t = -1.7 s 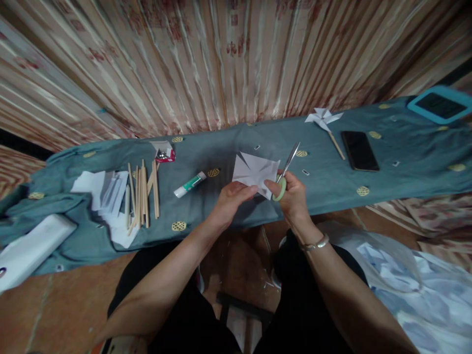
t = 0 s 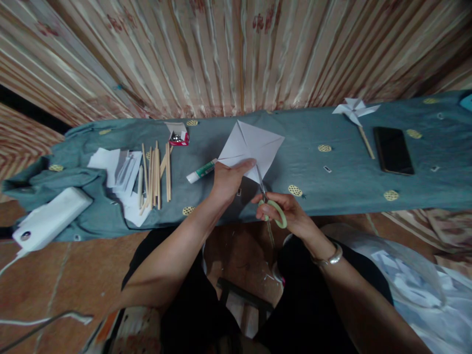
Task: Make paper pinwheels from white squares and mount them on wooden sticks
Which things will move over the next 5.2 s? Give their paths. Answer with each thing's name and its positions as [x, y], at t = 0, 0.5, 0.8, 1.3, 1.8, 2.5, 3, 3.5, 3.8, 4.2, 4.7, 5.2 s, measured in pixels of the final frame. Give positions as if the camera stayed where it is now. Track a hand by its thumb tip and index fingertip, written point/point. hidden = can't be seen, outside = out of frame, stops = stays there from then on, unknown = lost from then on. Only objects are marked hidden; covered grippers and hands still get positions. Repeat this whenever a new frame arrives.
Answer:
green-handled scissors: [265, 198] [264, 198] [264, 197] [264, 196] [266, 196] [267, 195] [267, 195] [267, 195] [267, 194] [267, 194] [267, 194] [276, 200]
left hand: [257, 161]/[250, 159] [256, 160]/[249, 157] [255, 160]/[250, 157] [255, 159]/[249, 158] [254, 165]/[250, 164] [256, 167]/[252, 164] [257, 169]/[252, 164] [257, 169]/[252, 165] [256, 170]/[253, 165] [256, 171]/[252, 166] [256, 171]/[252, 165] [249, 168]/[245, 162]
right hand: [258, 207]/[254, 207] [257, 208]/[254, 207] [256, 209]/[254, 207] [255, 209]/[255, 207] [256, 208]/[255, 206] [258, 207]/[257, 204] [256, 209]/[258, 204] [256, 208]/[257, 205] [255, 208]/[257, 204] [255, 209]/[257, 205] [255, 208]/[258, 206] [266, 214]/[271, 207]

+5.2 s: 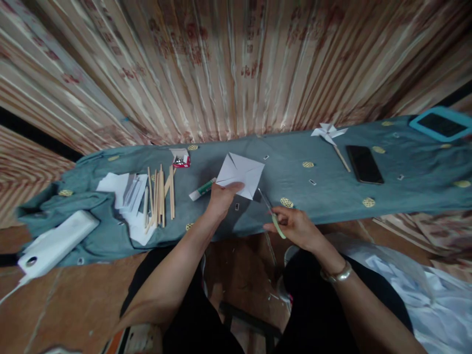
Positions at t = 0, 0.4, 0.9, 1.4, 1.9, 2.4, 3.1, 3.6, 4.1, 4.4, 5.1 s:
white paper square with diagonal cuts: [241, 175] [252, 190] [248, 191] stops
green-handled scissors: [271, 212] [288, 203] [294, 182] [299, 173] [296, 179] stops
green and white glue stick: [204, 188] [204, 188] [206, 186] [207, 184] [226, 184] [242, 190] [266, 178] [263, 180] [258, 181] stops
white glue stick cap: [194, 196] [194, 196] hidden hidden hidden [225, 196] [212, 190] stops
left hand: [245, 185]/[241, 180] [250, 198]/[249, 190] [209, 190]/[209, 178] [205, 191]/[207, 186] [223, 191]/[223, 185] [239, 199]/[239, 188] [237, 197]/[242, 186] [254, 214]/[255, 198] stops
right hand: [263, 226]/[267, 219] [288, 212]/[293, 206] [296, 189]/[303, 183] [298, 180]/[304, 174] [296, 184]/[304, 184] [244, 186]/[243, 187] [257, 181]/[263, 183] [253, 184]/[258, 182] [249, 185]/[256, 183] [249, 186]/[255, 183] [246, 188]/[250, 185]

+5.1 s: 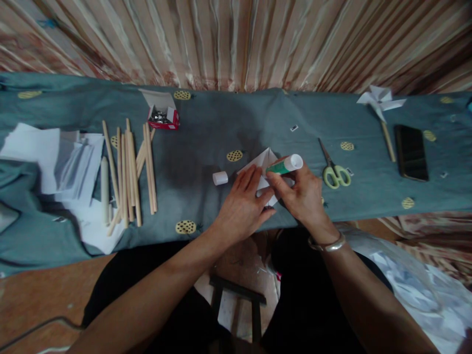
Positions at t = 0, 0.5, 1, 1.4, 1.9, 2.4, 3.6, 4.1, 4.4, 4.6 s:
green and white glue stick: [283, 166] [285, 171] [290, 171] [291, 167] [288, 164] [284, 163] [294, 168] [272, 173] [267, 175] [266, 176]
white glue stick cap: [221, 178] [221, 178] [221, 178] [221, 178] [221, 178] [221, 178] [220, 180] [234, 179] stops
left hand: [271, 211]/[274, 191] [271, 211]/[273, 191] [271, 211]/[275, 188] [271, 211]/[274, 190] [272, 211]/[274, 190] [271, 211]/[273, 191] [217, 185]/[220, 174] [234, 186]/[235, 172] [236, 188]/[237, 173] [237, 189]/[239, 174]
right hand: [269, 173]/[273, 169] [271, 178]/[276, 173] [275, 178]/[280, 173] [275, 175]/[282, 172] [272, 172]/[280, 168] [268, 172]/[273, 167] [294, 167]/[288, 167] [273, 178]/[271, 172] [270, 180]/[268, 174] [269, 180]/[266, 175]

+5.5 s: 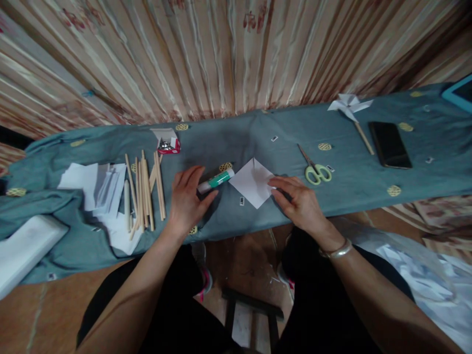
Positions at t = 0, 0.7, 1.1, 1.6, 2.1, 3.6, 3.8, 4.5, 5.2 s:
left hand: [218, 190]/[213, 174] [251, 202]/[253, 197] [254, 201]/[257, 200] [256, 201]/[258, 196] [256, 200]/[257, 198] [258, 209]/[266, 201] [257, 209]/[266, 199] [257, 209]/[267, 197] [260, 204]/[266, 193]
right hand: [274, 190]/[267, 186] [270, 200]/[262, 191] [264, 205]/[262, 195] [263, 199]/[262, 202] [264, 199]/[261, 194] [268, 195]/[269, 190] [269, 195]/[269, 190] [270, 195]/[268, 192] [279, 182]/[273, 176]

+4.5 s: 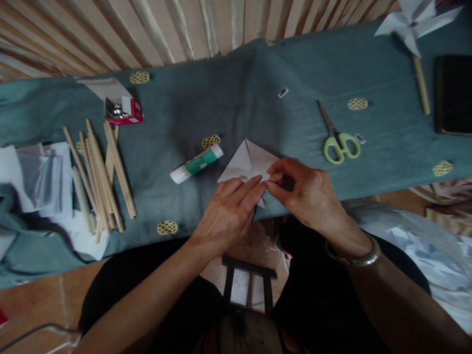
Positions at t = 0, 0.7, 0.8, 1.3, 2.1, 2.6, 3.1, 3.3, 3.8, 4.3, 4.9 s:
white paper square with diagonal cuts: [251, 172] [253, 170] [252, 170] [259, 169] [260, 175] [261, 179] [258, 178] [257, 178] [257, 177] [258, 176] [259, 173]
left hand: [253, 202]/[266, 186] [256, 196]/[265, 181] [257, 198]/[265, 183] [255, 200]/[263, 193] [247, 200]/[263, 190] [251, 209]/[267, 199] [255, 216]/[268, 208] [256, 216]/[268, 208] [258, 218]/[272, 204] [260, 209]/[268, 180] [263, 207]/[272, 184]
right hand: [271, 181]/[268, 178] [285, 165]/[277, 155] [282, 164]/[273, 150] [282, 167]/[280, 158] [284, 205]/[274, 185] [278, 200]/[270, 203] [273, 188]/[272, 179] [273, 187]/[272, 178] [271, 186]/[271, 179] [271, 185]/[270, 180] [272, 182]/[271, 179]

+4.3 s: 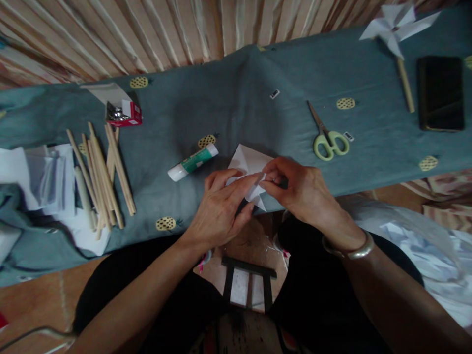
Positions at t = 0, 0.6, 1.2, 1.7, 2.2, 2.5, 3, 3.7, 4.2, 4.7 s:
left hand: [252, 204]/[260, 177] [256, 202]/[264, 180] [255, 195]/[261, 177] [244, 189]/[254, 181] [232, 197]/[242, 190] [237, 207]/[249, 199] [241, 206]/[252, 197] [244, 206]/[253, 197] stops
right hand: [264, 181]/[262, 176] [265, 179]/[264, 176] [275, 166]/[266, 153] [280, 174]/[272, 171] [255, 204]/[252, 207] [258, 193]/[256, 198] [256, 189]/[254, 193] [254, 188]/[251, 193] [255, 188]/[242, 183] [268, 181]/[249, 170]

